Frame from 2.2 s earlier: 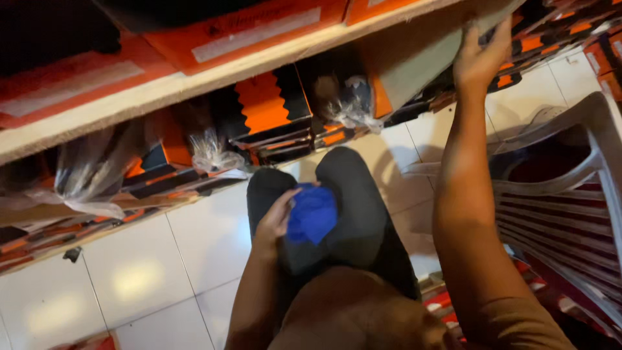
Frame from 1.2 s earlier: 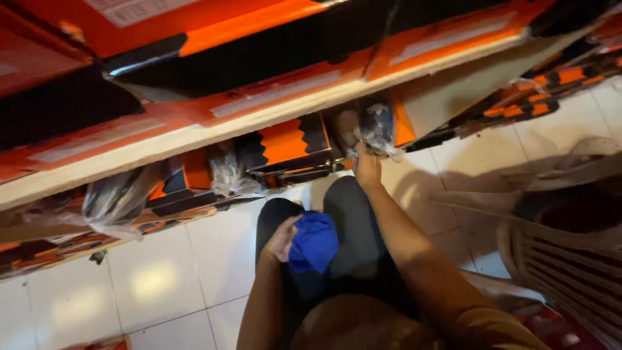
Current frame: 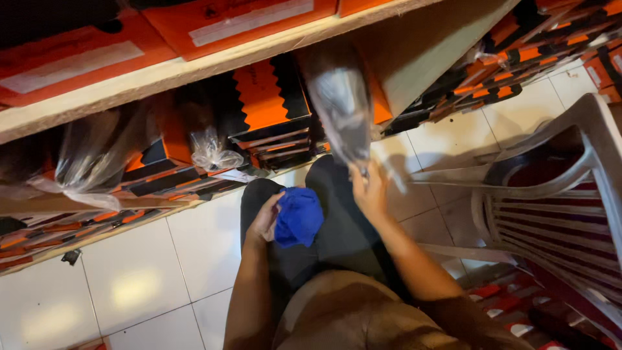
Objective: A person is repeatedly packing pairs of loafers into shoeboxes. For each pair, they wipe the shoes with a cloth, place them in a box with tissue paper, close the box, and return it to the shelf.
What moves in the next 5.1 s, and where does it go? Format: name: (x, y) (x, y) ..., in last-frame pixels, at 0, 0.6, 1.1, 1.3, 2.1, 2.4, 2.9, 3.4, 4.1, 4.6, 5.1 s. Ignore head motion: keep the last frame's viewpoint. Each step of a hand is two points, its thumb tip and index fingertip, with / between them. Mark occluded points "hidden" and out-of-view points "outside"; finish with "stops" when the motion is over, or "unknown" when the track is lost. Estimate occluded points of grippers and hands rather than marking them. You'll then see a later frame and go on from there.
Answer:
blue cloth: (297, 217) (297, 219) (295, 216) (296, 214) (297, 213) (300, 213) (292, 202) (314, 180) (318, 172) stops
brown loafers in a clear bag: (340, 102) (325, 109) (328, 120) stops
black loafers in a clear bag: (356, 103) (356, 103) (359, 102) (370, 104) (376, 124) (372, 109) (357, 94) stops
dark loafers in a loose clear bag: (95, 156) (95, 156) (95, 156) (95, 156) (95, 156) (95, 156) (95, 156) (95, 156) (151, 160) (143, 163) (143, 163)
left hand: (288, 189)/(305, 195) (285, 191)/(299, 197) (283, 192)/(297, 197) (284, 192)/(297, 196) (287, 184)/(306, 195) (291, 185)/(307, 195) (284, 193)/(277, 189) (150, 165)/(53, 184) (183, 177)/(178, 180) (189, 205)/(186, 212) (197, 200)/(180, 216)
right hand: (350, 171)/(354, 170) (329, 129)/(335, 126) (359, 131)/(357, 122) (370, 147)/(367, 144) (373, 170)/(385, 152) (375, 150)/(376, 129) (328, 158)/(334, 135) (318, 181)/(325, 157) (321, 173)/(327, 153) stops

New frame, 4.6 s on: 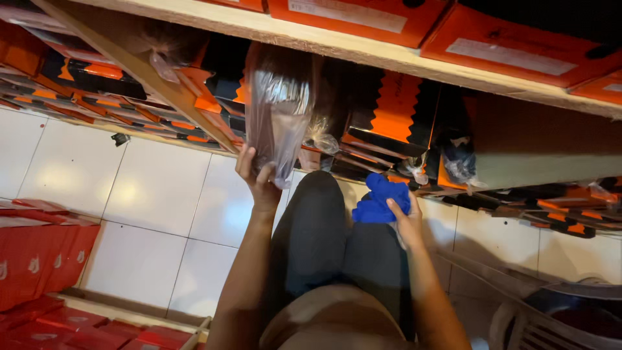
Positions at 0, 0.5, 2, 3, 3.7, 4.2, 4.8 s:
dark loafers in a loose clear bag: (279, 112) (274, 111) (259, 87) stops
dark loafers in a knotted clear bag: (325, 128) (325, 128) (315, 141) (322, 146) (314, 138) (336, 129) (407, 117)
left hand: (277, 166)/(274, 170) (282, 164)/(263, 170) (322, 188)/(294, 182) (312, 195)/(323, 184) (312, 186)/(289, 172) (334, 179)/(290, 161) (402, 134)/(373, 111)

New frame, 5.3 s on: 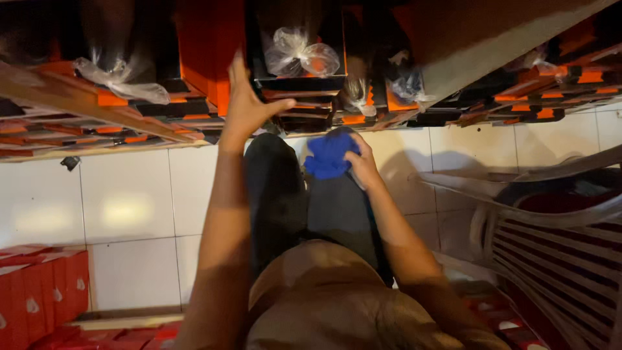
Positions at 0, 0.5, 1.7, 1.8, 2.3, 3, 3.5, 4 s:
blue cloth: (329, 155) (334, 151) (333, 138) (330, 134) (327, 134) (330, 138) (328, 136) (402, 106)
left hand: (299, 106)/(242, 54) (301, 130)/(278, 109) (302, 109)/(289, 98) (297, 112)/(290, 105) (295, 118)/(290, 116) (296, 115)/(294, 125) (298, 116)/(285, 117) (296, 155)/(296, 143)
right hand: (341, 160)/(339, 140) (350, 128)/(350, 124) (321, 116)/(331, 114) (320, 118)/(330, 117) (316, 119)/(325, 117) (321, 118)/(331, 113) (324, 119)/(334, 118) (401, 102)/(418, 87)

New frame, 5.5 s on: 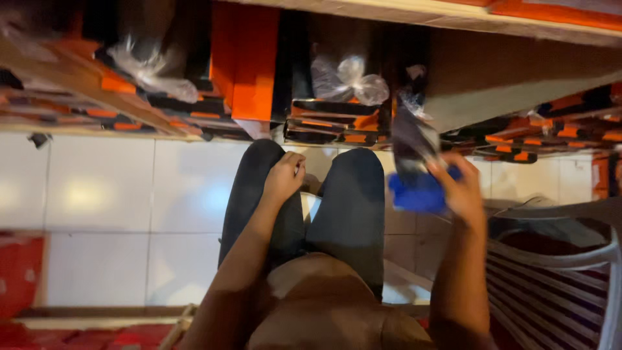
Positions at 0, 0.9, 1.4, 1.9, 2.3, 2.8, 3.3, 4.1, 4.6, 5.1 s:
blue cloth: (420, 192) (441, 243) (435, 233) (436, 313) (263, 179) (303, 187) (361, 153) (350, 162) (355, 185) (350, 186)
brown loafers in a clear bag: (415, 141) (439, 186) (435, 182) (366, 225) (265, 111) (249, 92) stops
orange and black Flamingos shoebox: (367, 122) (367, 122) (367, 122) (367, 122) (367, 122) (367, 122) (378, 96) (375, 105) (375, 132) (368, 128)
left hand: (305, 168)/(307, 164) (279, 139)/(270, 136) (279, 141)/(270, 138) (280, 144)/(278, 139) (277, 172)/(261, 151) (274, 177)/(270, 150) (279, 172)/(273, 147) (265, 190)/(258, 167) stops
right hand: (431, 171)/(438, 166) (471, 229)/(478, 227) (460, 220)/(467, 221) (435, 285)/(434, 276) (255, 161)/(260, 157) (294, 168)/(291, 153) (382, 122)/(385, 124) (364, 148)/(355, 143) (364, 163)/(364, 177) (362, 165)/(353, 173)

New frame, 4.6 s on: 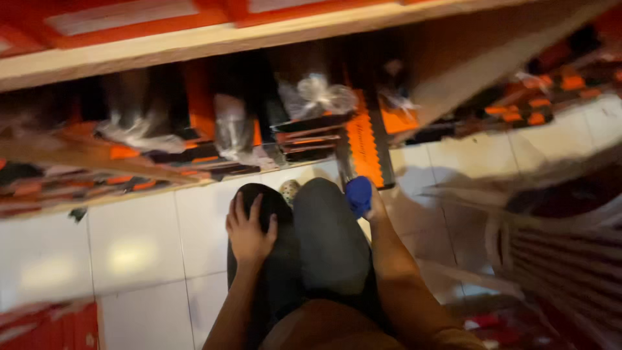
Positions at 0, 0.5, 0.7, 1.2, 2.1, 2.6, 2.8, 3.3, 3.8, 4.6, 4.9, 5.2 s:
blue cloth: (359, 196) (357, 197) (360, 198) (420, 255) (421, 271) (344, 263) (345, 244) (276, 252) (269, 264) (366, 241) (291, 311) (283, 291)
orange and black Flamingos shoebox: (363, 141) (359, 136) (363, 136) (400, 178) (295, 278) (293, 276) (287, 280) (297, 278) (290, 287) (295, 272) (298, 276) (293, 272)
left hand: (275, 221)/(261, 200) (273, 222)/(260, 200) (273, 223)/(259, 202) (276, 223)/(263, 203) (243, 240)/(254, 239) (240, 236)/(254, 231) (229, 239)/(249, 222) (208, 256)/(241, 225) (197, 246)/(215, 227) (298, 223)/(282, 241) (253, 216)/(271, 203) (260, 245)/(256, 221)
right hand: (362, 173)/(366, 186) (364, 174)/(357, 184) (366, 173)/(361, 182) (413, 223)/(410, 222) (429, 240)/(428, 238) (358, 258)/(355, 229) (336, 242)/(329, 222) (271, 242)/(273, 221) (259, 270)/(250, 246) (369, 251)/(365, 230) (265, 277)/(255, 256) (270, 265)/(260, 251)

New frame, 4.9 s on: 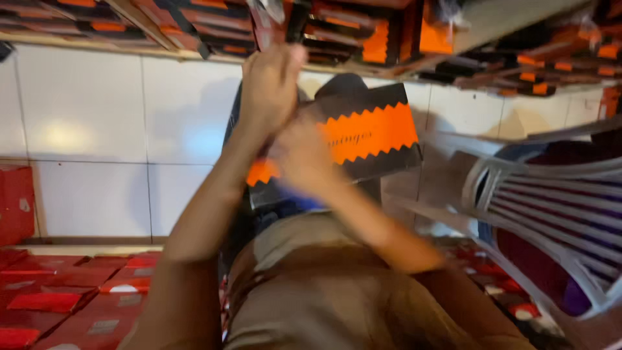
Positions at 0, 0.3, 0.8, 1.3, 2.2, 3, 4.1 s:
blue cloth: (296, 190) (292, 168) (401, 114) (314, 66) (433, 96) (246, 129) (246, 122)
orange and black Flamingos shoebox: (335, 142) (332, 137) (324, 148) (324, 81) (328, 135) (330, 130) (341, 95)
left hand: (297, 56)/(310, 57) (300, 94)/(291, 71) (272, 138)/(234, 92) (286, 159)/(214, 73) (281, 209)/(276, 157) (228, 120)/(200, 89) (284, 170)/(254, 102)
right hand: (274, 150)/(267, 123) (283, 137)/(273, 119) (416, 96)/(424, 78) (327, 91)/(325, 67) (438, 61)/(432, 73) (248, 136)/(249, 118) (247, 141)/(235, 107)

